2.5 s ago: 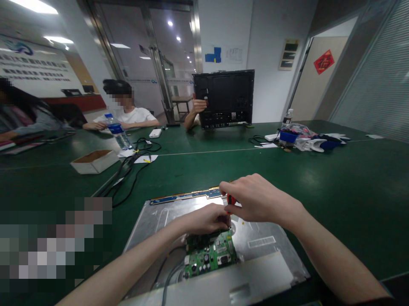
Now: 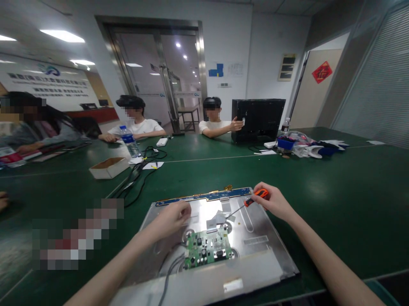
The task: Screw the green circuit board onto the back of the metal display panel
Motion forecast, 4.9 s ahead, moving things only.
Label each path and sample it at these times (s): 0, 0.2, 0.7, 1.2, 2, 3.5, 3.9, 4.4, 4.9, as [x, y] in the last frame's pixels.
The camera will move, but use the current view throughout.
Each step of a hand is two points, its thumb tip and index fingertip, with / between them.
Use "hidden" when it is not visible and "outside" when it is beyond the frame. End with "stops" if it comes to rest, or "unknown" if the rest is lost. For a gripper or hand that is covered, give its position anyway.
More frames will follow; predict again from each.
orange and black screwdriver: [250, 201] [248, 200] [235, 200] [234, 204] [228, 202] stops
left hand: [186, 217]/[187, 221] [187, 217]/[192, 215] [221, 227]/[223, 230] [227, 228]/[227, 231] stops
right hand: [250, 196]/[255, 196] [248, 196]/[252, 195] [230, 189]/[238, 192] [230, 195]/[236, 198] [226, 205]/[222, 185] [225, 204]/[223, 177] [228, 204]/[223, 180] [226, 203]/[223, 180] [226, 206]/[223, 185]

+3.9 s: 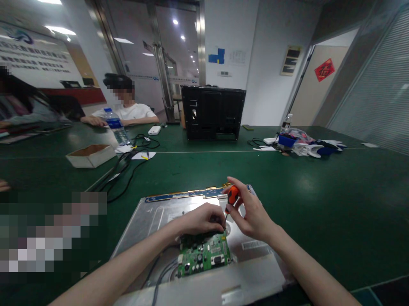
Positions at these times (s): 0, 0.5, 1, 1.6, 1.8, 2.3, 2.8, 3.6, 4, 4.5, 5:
orange and black screwdriver: [230, 204] [229, 204] [229, 205] [229, 205] [230, 205] [234, 201] [238, 197] [235, 200] [237, 205] [259, 220] [262, 229]
left hand: [227, 234]/[223, 232] [225, 233]/[224, 232] [226, 233]/[224, 232] [225, 232]/[224, 231] [226, 232]/[224, 232] [222, 221]/[223, 221] [185, 203]/[185, 204] [183, 211]/[184, 217] [185, 217]/[188, 221] [219, 271]/[228, 277] [222, 266]/[233, 269]
right hand: [230, 206]/[226, 180] [228, 205]/[227, 180] [227, 209]/[226, 185] [227, 209]/[227, 184] [228, 208]/[229, 185] [232, 204]/[236, 181] [238, 198]/[240, 177] [235, 198]/[240, 176] [234, 203]/[240, 180] [256, 218]/[264, 194] [259, 225]/[269, 203]

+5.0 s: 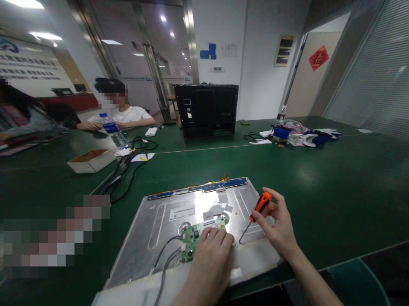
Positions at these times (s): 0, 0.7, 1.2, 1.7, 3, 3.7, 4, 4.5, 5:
orange and black screwdriver: [256, 215] [241, 220] [242, 222] [241, 219] [240, 223] [223, 223] [230, 222] [230, 224] [230, 226]
left hand: [222, 251]/[232, 252] [232, 261]/[236, 259] [231, 264]/[237, 256] [232, 267]/[236, 255] [231, 268]/[234, 254] stops
right hand: [253, 211]/[261, 191] [241, 221]/[248, 195] [243, 222]/[254, 197] [241, 218]/[249, 194] [241, 223]/[248, 199] [224, 226]/[215, 206] [232, 224]/[229, 204] [236, 228]/[229, 208] [228, 227]/[228, 210]

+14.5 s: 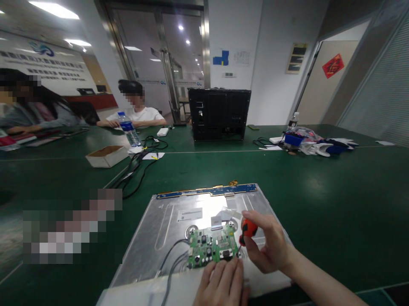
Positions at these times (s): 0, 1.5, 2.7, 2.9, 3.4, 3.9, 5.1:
right hand: [250, 239]/[242, 216] [245, 234]/[240, 215] [245, 232]/[240, 212] [243, 232]/[243, 217] [243, 236]/[241, 213] stops

